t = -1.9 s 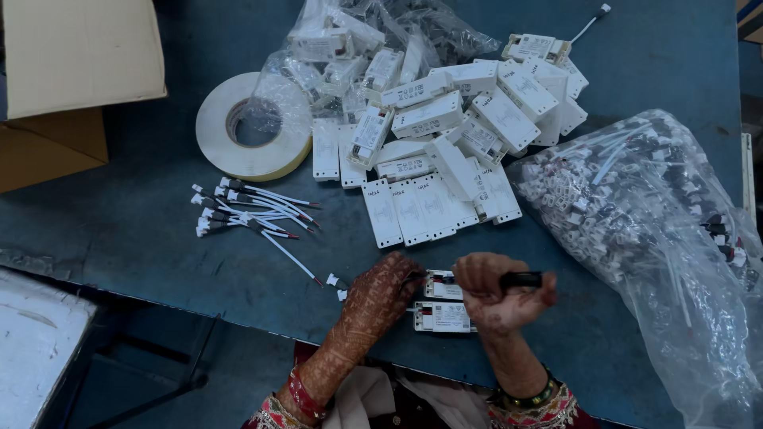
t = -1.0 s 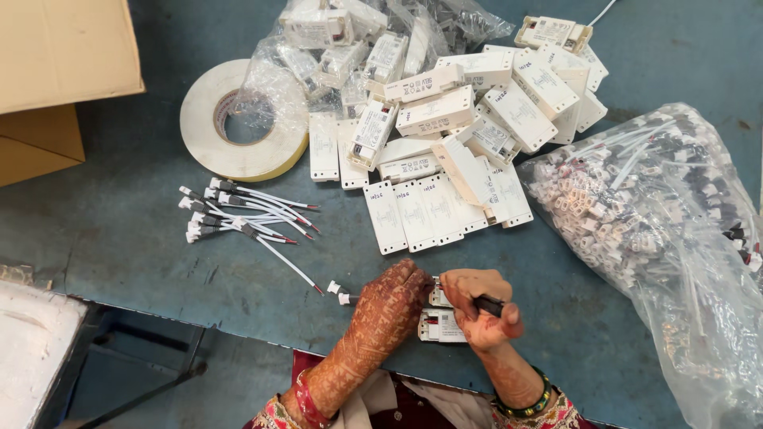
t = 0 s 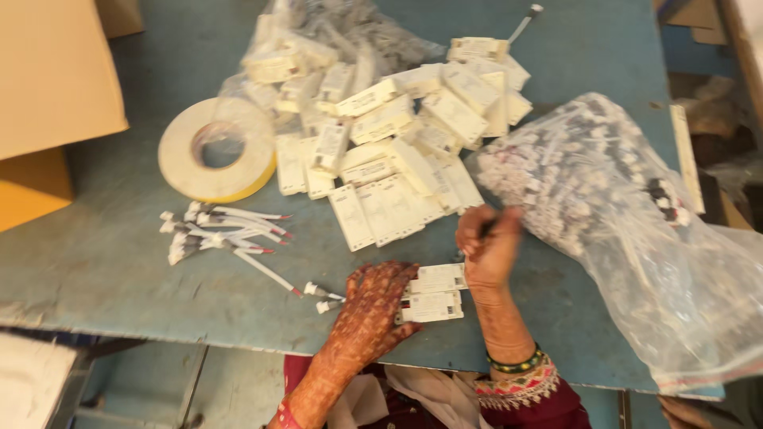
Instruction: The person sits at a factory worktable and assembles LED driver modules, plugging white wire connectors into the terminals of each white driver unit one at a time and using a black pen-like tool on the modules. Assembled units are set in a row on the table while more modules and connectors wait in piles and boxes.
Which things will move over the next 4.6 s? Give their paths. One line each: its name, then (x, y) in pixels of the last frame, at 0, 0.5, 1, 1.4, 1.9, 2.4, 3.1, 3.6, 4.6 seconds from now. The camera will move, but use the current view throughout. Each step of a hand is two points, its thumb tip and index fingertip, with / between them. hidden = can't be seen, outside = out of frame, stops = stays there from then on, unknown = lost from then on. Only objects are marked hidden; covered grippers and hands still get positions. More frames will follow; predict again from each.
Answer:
black pen-like tool: (483, 232) (439, 234) (444, 236) (423, 242) (420, 244) (449, 234) (454, 227) (430, 237) hidden
white LED driver module: (401, 204) (401, 204) (401, 204) (401, 204) (401, 204) (401, 204) (408, 200) (402, 203) (400, 221)
left hand: (416, 331)/(415, 269) (415, 332)/(413, 274) (396, 302)/(387, 255) (339, 253)/(359, 224) (326, 246)/(344, 206) (334, 239)/(355, 205) (344, 223)/(373, 197) (362, 229)/(329, 196) (360, 230)/(344, 210)
right hand: (522, 210)/(476, 235) (414, 228)/(431, 231) (415, 231)/(435, 229) (396, 241)/(418, 242) (391, 247)/(403, 240) (414, 237)/(434, 229) (429, 220)/(441, 221) (412, 238)/(423, 217) (410, 242)/(418, 217)

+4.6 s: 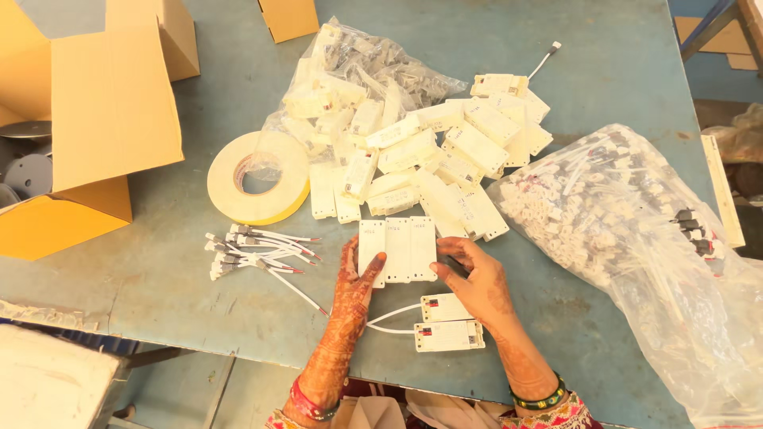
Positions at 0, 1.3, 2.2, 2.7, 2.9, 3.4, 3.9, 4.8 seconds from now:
black pen-like tool: hidden (450, 291) (467, 271) (488, 252) (482, 251) (474, 256) (500, 259) (531, 259)
white LED driver module: (422, 248) (419, 268) (419, 272) (439, 277) (432, 286) stops
white LED driver module: (398, 250) (410, 242) (408, 249) (435, 251) (426, 260) stops
white LED driver module: (372, 251) (380, 245) (391, 240) (424, 231) (413, 241) stops
left hand: (383, 255)/(368, 235) (367, 237)/(393, 210) (418, 300)/(417, 242) (430, 301)/(450, 256) (424, 249)/(415, 207) (381, 264)/(389, 216) (436, 366)/(426, 307) (314, 277)/(322, 254)
right hand: (432, 268)/(440, 244) (431, 300)/(407, 263) (457, 276)/(446, 244) (470, 243)/(469, 232) (467, 249)/(471, 245) (456, 254)/(462, 240) (476, 245)/(474, 239) (593, 250)/(520, 251)

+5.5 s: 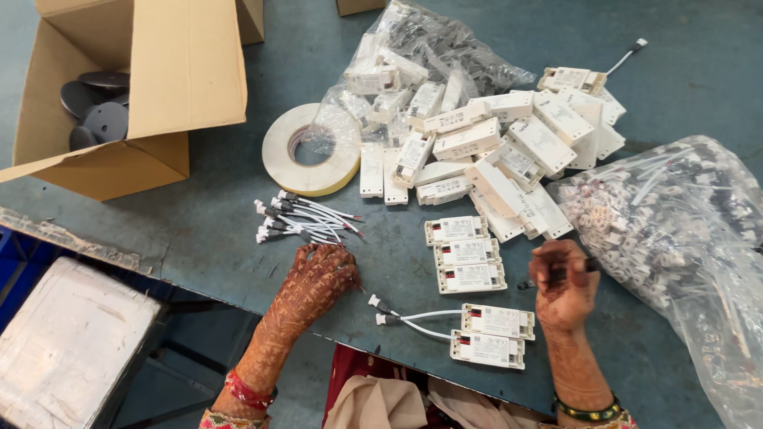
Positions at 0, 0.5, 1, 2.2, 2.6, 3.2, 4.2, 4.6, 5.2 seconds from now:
black pen-like tool: (560, 275) (520, 286) (520, 282) (516, 279) (534, 258) (505, 259) (495, 275) (494, 279) (492, 285)
white wire connector: (354, 282) (458, 271) (463, 268) (403, 275) (390, 286) stops
left hand: (354, 284)/(356, 278) (469, 273)/(472, 264) (467, 272)/(465, 266) (451, 274)/(445, 268) (432, 282)/(432, 274) (432, 286)/(436, 278) (435, 289)/(438, 282) (437, 293)/(440, 284) (440, 297)/(442, 289)
right hand: (581, 264)/(541, 254) (484, 273)/(485, 262) (481, 274)/(486, 272) (486, 281)/(491, 270) (596, 263)/(515, 258) (548, 249)/(498, 277) (532, 271)/(494, 295) (531, 273)/(494, 299) (526, 280)/(491, 300)

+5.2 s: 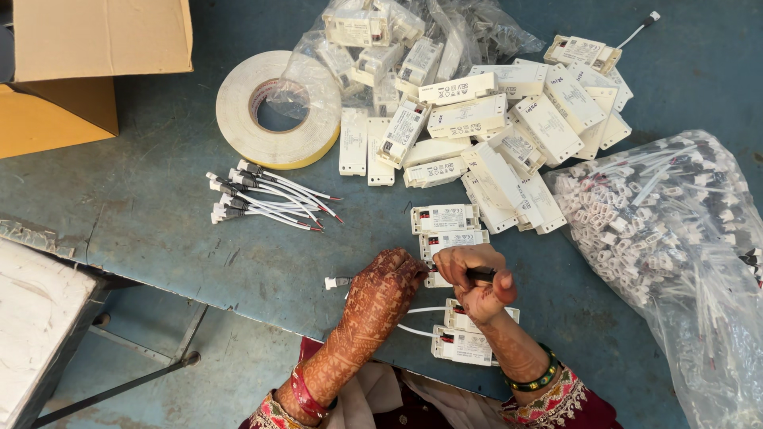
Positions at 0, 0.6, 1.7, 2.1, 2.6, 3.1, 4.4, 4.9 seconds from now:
black pen-like tool: (477, 274) (479, 276) (473, 283) (484, 265) (486, 267) (485, 268) (470, 285) (549, 255)
white LED driver module: (442, 276) (442, 276) (442, 276) (442, 276) (442, 276) (442, 276) (442, 276) (461, 280)
right hand: (515, 275)/(472, 287) (523, 277)/(473, 289) (510, 285)/(470, 296) (528, 260)/(478, 282) (524, 259)/(479, 283) (528, 262)/(481, 284) (506, 285)/(469, 296) (627, 259)/(546, 277)

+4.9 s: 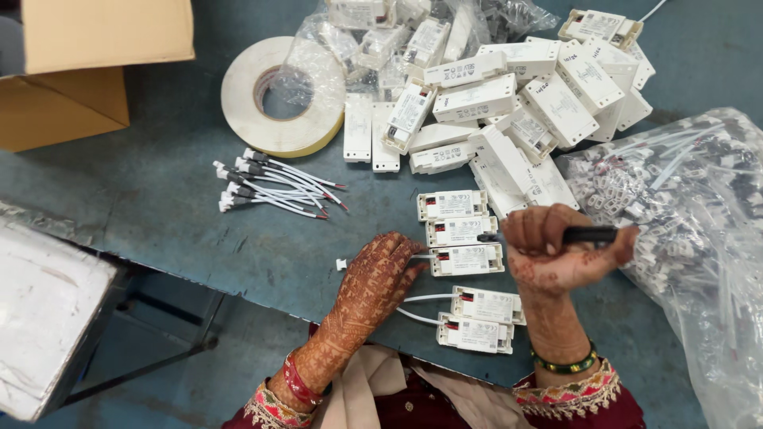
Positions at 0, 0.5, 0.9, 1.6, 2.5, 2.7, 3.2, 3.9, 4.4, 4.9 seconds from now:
black pen-like tool: (558, 236) (545, 225) (556, 220) (562, 202) (543, 196) (539, 204) (552, 207) (551, 201) (562, 198) (557, 199)
white LED driver module: (488, 306) (488, 306) (488, 306) (478, 305) (169, 117) stops
white LED driver module: (475, 334) (475, 334) (475, 334) (453, 338) (142, 123) stops
white LED driver module: (466, 260) (477, 262) (477, 267) (457, 263) (199, 122) (196, 128) stops
white LED driver module: (460, 231) (460, 231) (460, 231) (460, 231) (460, 231) (460, 231) (468, 228) (449, 316) stops
white LED driver module: (452, 205) (452, 205) (452, 205) (452, 205) (452, 205) (452, 205) (467, 203) (448, 288) stops
white LED driver module: (442, 157) (442, 157) (442, 157) (442, 157) (442, 157) (442, 157) (442, 157) (442, 162) (441, 257) (441, 257)
white LED driver module: (505, 161) (505, 161) (505, 161) (505, 161) (505, 161) (505, 161) (505, 161) (505, 161) (465, 207) (457, 219)
white wire connector: (387, 259) (396, 264) (394, 267) (401, 284) (143, 162) (138, 169) (125, 187) stops
white wire connector: (412, 299) (412, 299) (412, 299) (410, 296) (135, 162) (130, 169) (117, 189) stops
left hand: (418, 269)/(418, 249) (434, 269)/(445, 258) (439, 348)/(451, 258) (405, 301)/(410, 271) (153, 165)/(121, 129) (180, 162)/(125, 124) (455, 249)/(452, 179) (434, 174)/(424, 139) (427, 208)/(429, 193) (416, 217)/(434, 190)
right hand: (640, 239)/(555, 259) (611, 224)/(534, 243) (627, 219)/(544, 238) (623, 195)/(547, 220) (608, 179)/(538, 210) (604, 188)/(538, 216) (625, 192)/(548, 221) (623, 186)/(549, 209) stops

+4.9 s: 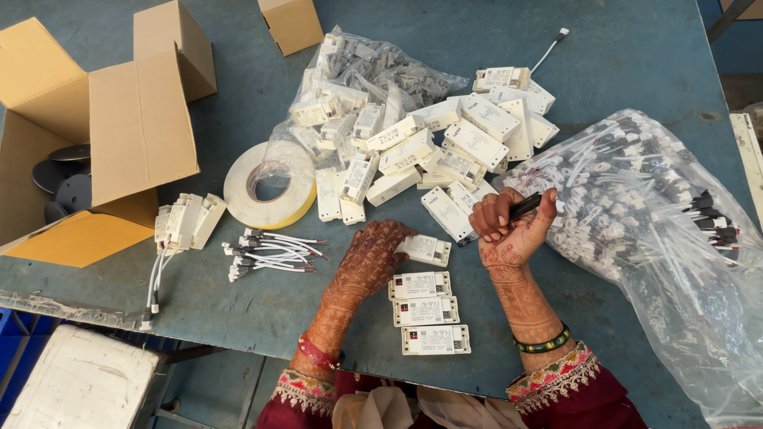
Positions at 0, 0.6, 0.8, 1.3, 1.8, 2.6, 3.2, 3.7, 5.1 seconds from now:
black pen-like tool: (510, 214) (522, 210) (519, 210) (520, 209) (515, 212) (516, 212) (513, 213) (523, 207) (474, 244)
white LED driver module: (435, 340) (435, 340) (435, 340) (435, 340) (435, 340) (435, 340) (435, 340) (444, 336) (458, 340)
white LED driver module: (426, 311) (426, 311) (426, 311) (426, 311) (426, 311) (426, 311) (426, 311) (438, 308) (443, 314)
white LED driver module: (420, 285) (420, 285) (420, 285) (420, 285) (420, 285) (420, 285) (420, 285) (438, 281) (439, 287)
white LED driver module: (448, 213) (454, 217) (450, 214) (451, 225) (415, 210) (426, 220) (423, 238) stops
left hand: (404, 259)/(413, 232) (433, 221)/(454, 193) (420, 229)/(432, 200) (432, 231)/(439, 199) (401, 208)/(400, 196) (429, 230)/(427, 196) (436, 282)/(422, 223) (451, 351)/(461, 259) (412, 285)/(403, 253)
right hand: (557, 190)/(508, 225) (575, 185)/(523, 219) (567, 186)/(517, 221) (569, 181)/(518, 217) (572, 180)/(522, 215) (572, 181)/(523, 216) (570, 182)/(520, 220) (585, 174)/(531, 212) (478, 205)/(460, 221)

